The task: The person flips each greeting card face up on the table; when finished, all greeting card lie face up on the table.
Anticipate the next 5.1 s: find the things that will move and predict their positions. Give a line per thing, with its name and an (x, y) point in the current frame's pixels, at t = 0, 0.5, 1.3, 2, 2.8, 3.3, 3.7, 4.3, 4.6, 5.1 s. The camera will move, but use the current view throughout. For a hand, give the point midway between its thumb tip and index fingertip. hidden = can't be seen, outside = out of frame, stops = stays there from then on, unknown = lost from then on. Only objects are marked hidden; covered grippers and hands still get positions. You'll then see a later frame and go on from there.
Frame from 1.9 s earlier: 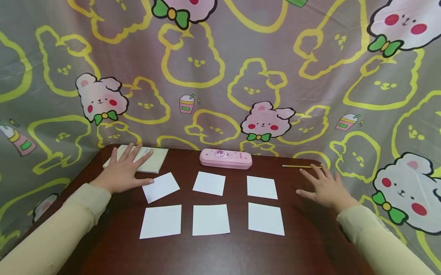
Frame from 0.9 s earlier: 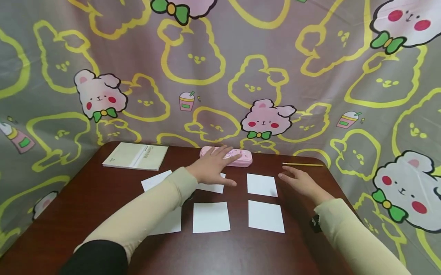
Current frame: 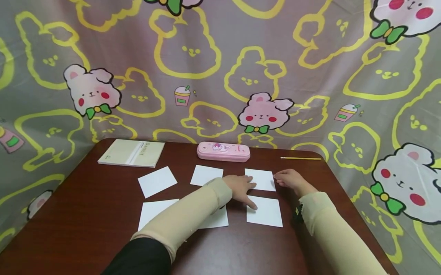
white greeting card with sunflowers: (260, 180) (260, 180) (260, 173) (258, 165) (255, 163) (253, 156) (253, 168) (251, 175) (251, 169) (255, 171)
left hand: (257, 196) (256, 196) (251, 184) (242, 166) (242, 163) (247, 168) (240, 173) (240, 170) (235, 165) (241, 167)
right hand: (275, 177) (273, 176) (272, 170) (271, 167) (270, 165) (266, 166) (266, 155) (262, 167) (264, 167) (269, 170)

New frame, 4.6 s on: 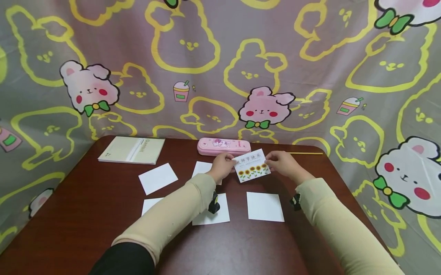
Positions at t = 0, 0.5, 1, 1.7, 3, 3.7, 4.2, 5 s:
white greeting card with sunflowers: (252, 166) (256, 167) (257, 173) (256, 175) (258, 172) stops
white greeting card with red calligraphy 师恩难忘: (265, 206) (265, 206) (265, 206) (265, 206) (266, 207) (270, 194) (266, 183) (252, 203)
left hand: (236, 161) (241, 163) (243, 168) (245, 172) (254, 222) (252, 202) (251, 185) (250, 186)
right hand: (265, 163) (270, 166) (269, 172) (269, 174) (281, 202) (283, 188) (282, 183) (268, 195)

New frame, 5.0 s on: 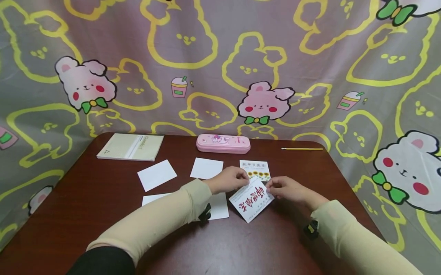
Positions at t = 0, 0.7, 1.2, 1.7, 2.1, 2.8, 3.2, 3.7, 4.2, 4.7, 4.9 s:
white greeting card with red calligraphy 师恩难忘: (252, 199) (249, 187) (247, 169) (247, 180) (251, 185) (258, 198) (258, 199) (248, 201) stops
left hand: (249, 183) (244, 167) (232, 158) (234, 171) (237, 182) (243, 193) (242, 192) (225, 174) (206, 166) (202, 179) (201, 179)
right hand: (267, 192) (259, 185) (259, 185) (263, 185) (269, 188) (273, 197) (274, 197) (265, 184) (236, 168) (227, 164) (224, 164)

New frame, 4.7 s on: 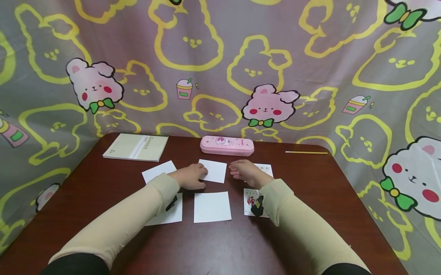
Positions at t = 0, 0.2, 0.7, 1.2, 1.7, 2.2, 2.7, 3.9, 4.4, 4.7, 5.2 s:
white greeting card with red calligraphy 老师您辛苦了: (213, 171) (212, 171) (211, 172) (211, 169) (216, 163) (214, 163) (209, 182) (213, 153) (215, 161) (214, 165) (215, 171)
left hand: (205, 180) (205, 180) (205, 180) (206, 177) (204, 165) (202, 158) (211, 164) (199, 147) (200, 160) (200, 161) (203, 167)
right hand: (230, 166) (227, 166) (227, 164) (223, 165) (233, 159) (231, 164) (224, 173) (227, 164) (230, 165) (230, 168) (230, 172)

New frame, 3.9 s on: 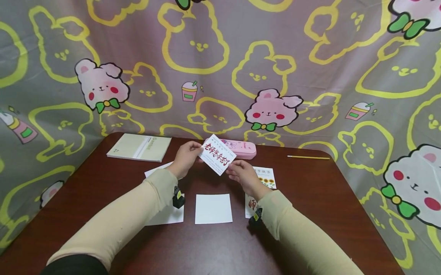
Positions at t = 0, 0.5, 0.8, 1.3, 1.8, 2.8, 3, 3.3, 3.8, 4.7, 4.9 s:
white greeting card with red calligraphy 老师您辛苦了: (217, 154) (219, 163) (217, 167) (217, 172) (218, 173) (218, 172) (214, 169) stops
white greeting card with red calligraphy 桃李满天下: (214, 209) (214, 209) (214, 209) (214, 209) (214, 209) (214, 209) (214, 209) (217, 208) (216, 205) (221, 184) (220, 180)
left hand: (202, 149) (203, 161) (203, 162) (205, 168) (207, 173) (206, 177) (210, 190) (210, 216) (209, 220) (204, 189) (203, 181)
right hand: (229, 166) (232, 168) (232, 170) (232, 174) (233, 176) (232, 178) (232, 186) (233, 196) (227, 198) (236, 181) (236, 180)

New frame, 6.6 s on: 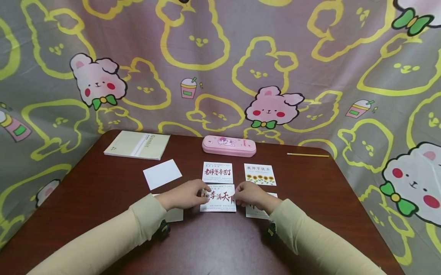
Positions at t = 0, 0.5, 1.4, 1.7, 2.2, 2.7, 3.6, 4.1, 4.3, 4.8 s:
white greeting card with red calligraphy 桃李满天下: (218, 198) (219, 200) (208, 199) stops
white greeting card with calligraphy: (163, 174) (163, 174) (163, 174) (167, 171) (166, 173) (168, 172) (167, 164) (168, 159) stops
left hand: (209, 197) (210, 210) (163, 170) (162, 181) (163, 183) (165, 182) (160, 173) (152, 161) (151, 157) (151, 155)
right hand: (234, 199) (234, 196) (204, 168) (194, 168) (179, 169) (179, 168) (181, 161) (185, 159) stops

